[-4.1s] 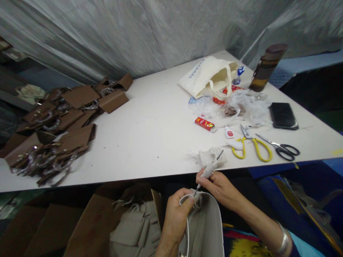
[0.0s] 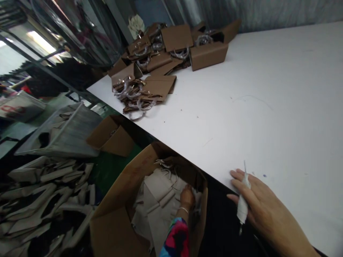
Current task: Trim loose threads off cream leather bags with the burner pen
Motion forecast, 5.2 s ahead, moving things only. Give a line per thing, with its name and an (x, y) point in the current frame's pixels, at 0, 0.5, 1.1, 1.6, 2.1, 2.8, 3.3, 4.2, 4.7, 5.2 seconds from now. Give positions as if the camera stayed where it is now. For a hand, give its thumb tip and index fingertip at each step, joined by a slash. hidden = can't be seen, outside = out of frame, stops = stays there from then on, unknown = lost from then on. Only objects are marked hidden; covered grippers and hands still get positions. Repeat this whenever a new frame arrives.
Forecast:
white wrapped burner pen: (243, 201) (242, 199) (241, 200) (257, 226) hidden hidden hidden hidden hidden hidden
cream leather bag: hidden hidden (179, 194) (180, 249) hidden hidden hidden hidden hidden hidden
right hand: (231, 197)/(230, 183) (231, 194)/(230, 182) (236, 191)/(230, 183) (238, 209)/(237, 197) unknown

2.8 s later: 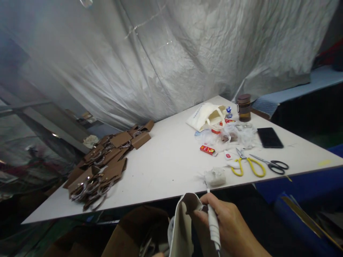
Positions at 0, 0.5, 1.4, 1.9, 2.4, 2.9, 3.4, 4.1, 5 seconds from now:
white wrapped burner pen: (213, 223) (221, 229) (220, 212) (234, 186) (221, 186) (219, 187) (231, 179) (236, 187) (213, 183)
cream leather bag: (189, 230) (184, 238) (203, 219) (214, 213) (215, 210) (215, 211) (219, 216) (220, 215) (213, 212)
left hand: (165, 234)/(171, 224) (146, 239)/(158, 221) (204, 205)/(205, 204) (206, 194)/(205, 198) (208, 196)/(208, 198) (207, 194)/(206, 197) (212, 197)/(212, 198) (213, 197)/(212, 201) (202, 187)/(202, 191)
right hand: (197, 213)/(200, 213) (197, 220)/(199, 226) (208, 199)/(205, 198) (219, 181)/(218, 179) (212, 181)/(210, 178) (210, 180)/(209, 179) (218, 180)/(217, 189) (221, 186)/(220, 197) (206, 177)/(210, 180)

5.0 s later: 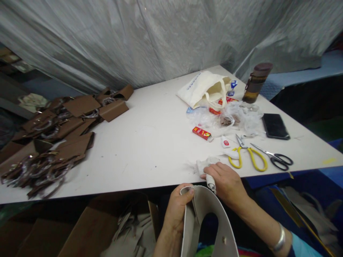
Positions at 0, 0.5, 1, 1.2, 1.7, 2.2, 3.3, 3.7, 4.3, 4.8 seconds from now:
white wrapped burner pen: (211, 182) (233, 178) (229, 175) (228, 176) (223, 174) (264, 220) outside outside outside outside
cream leather bag: (209, 223) (208, 223) (213, 228) (215, 229) (218, 231) (219, 237) (171, 249) outside outside outside
left hand: (196, 188)/(194, 189) (194, 188)/(193, 189) (199, 190)/(198, 190) (200, 192)/(198, 192) (201, 193)/(199, 193) (202, 196)/(199, 195) (127, 224)/(125, 219) (128, 251)/(124, 244) outside outside
right hand: (202, 174)/(205, 177) (213, 173)/(210, 177) (214, 177)/(213, 190) (213, 177)/(212, 192) (209, 179)/(208, 187) (231, 202)/(219, 194) outside/(211, 256) outside outside outside

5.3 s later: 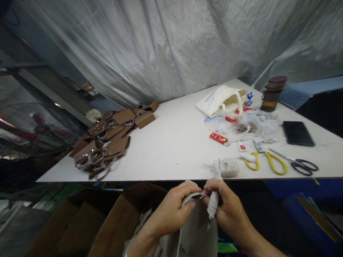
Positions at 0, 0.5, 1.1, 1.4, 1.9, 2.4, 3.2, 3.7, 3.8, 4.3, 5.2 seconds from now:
white wrapped burner pen: (214, 200) (254, 195) (251, 177) (242, 177) (240, 176) (232, 180) (250, 170) (251, 175) (249, 175) (255, 182) (232, 179)
cream leather bag: (198, 225) (164, 216) (215, 209) (223, 206) (220, 206) (221, 208) (225, 213) (231, 217) (232, 219) (232, 219) (218, 211)
left hand: (195, 207)/(207, 197) (153, 181)/(151, 186) (212, 190)/(210, 192) (217, 189)/(219, 191) (215, 190)/(217, 190) (216, 192)/(218, 192) (221, 193)/(222, 194) (227, 197)/(228, 197) (229, 198)/(229, 199) (228, 199)/(228, 201) (214, 187)/(212, 189)
right hand: (206, 197)/(207, 194) (236, 179)/(229, 169) (234, 171)/(232, 171) (229, 170)/(228, 170) (226, 169)/(226, 170) (221, 171)/(221, 171) (235, 170)/(232, 178) (236, 175)/(236, 189) (235, 176)/(237, 190) (238, 180)/(238, 195) (221, 170)/(222, 171)

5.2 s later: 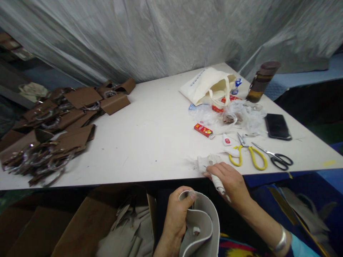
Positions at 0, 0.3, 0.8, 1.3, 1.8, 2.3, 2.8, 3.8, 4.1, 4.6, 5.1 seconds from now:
white wrapped burner pen: (218, 183) (205, 170) (227, 182) (229, 179) (227, 181) (246, 233) (230, 221) (250, 247) (250, 252) (248, 249) (246, 249)
cream leather bag: (200, 225) (199, 226) (200, 227) (203, 229) (204, 230) (198, 233) (210, 247) outside outside outside outside
left hand: (197, 195)/(194, 195) (195, 195)/(191, 194) (196, 195)/(193, 196) (200, 196)/(195, 197) (200, 196)/(195, 196) (198, 197)/(194, 197) (202, 204)/(200, 205) (221, 232)/(217, 224) (222, 229)/(214, 225) (222, 230)/(216, 224) (216, 222)/(212, 222)
right hand: (206, 173)/(206, 174) (200, 166)/(206, 172) (211, 172)/(210, 174) (214, 180)/(212, 194) (210, 183)/(208, 192) (214, 215)/(210, 215) (206, 213)/(210, 207) (218, 225)/(224, 227) (221, 229)/(224, 231) (223, 226)/(224, 226) (222, 223)/(221, 224)

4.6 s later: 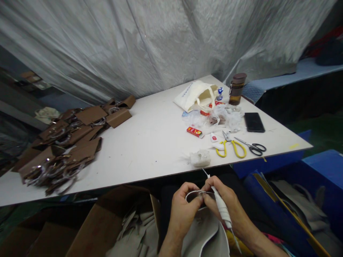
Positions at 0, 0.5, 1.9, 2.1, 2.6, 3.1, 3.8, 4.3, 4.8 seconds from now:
white wrapped burner pen: (222, 207) (220, 208) (231, 183) (226, 171) (210, 164) (197, 161) (218, 168) (215, 167) (211, 165)
cream leather bag: (207, 231) (206, 231) (200, 216) stops
left hand: (204, 197)/(200, 195) (201, 195)/(197, 195) (193, 191)/(194, 193) (194, 191)/(194, 193) (193, 189)/(192, 191) (192, 189)/(192, 191) (196, 190)/(195, 192) stops
right hand: (205, 195)/(205, 195) (205, 194)/(204, 194) (212, 172)/(207, 168) (211, 166)/(208, 164) (200, 161)/(199, 162) (193, 159)/(196, 162) (205, 172)/(204, 182) (203, 171)/(203, 183) (201, 169)/(202, 181)

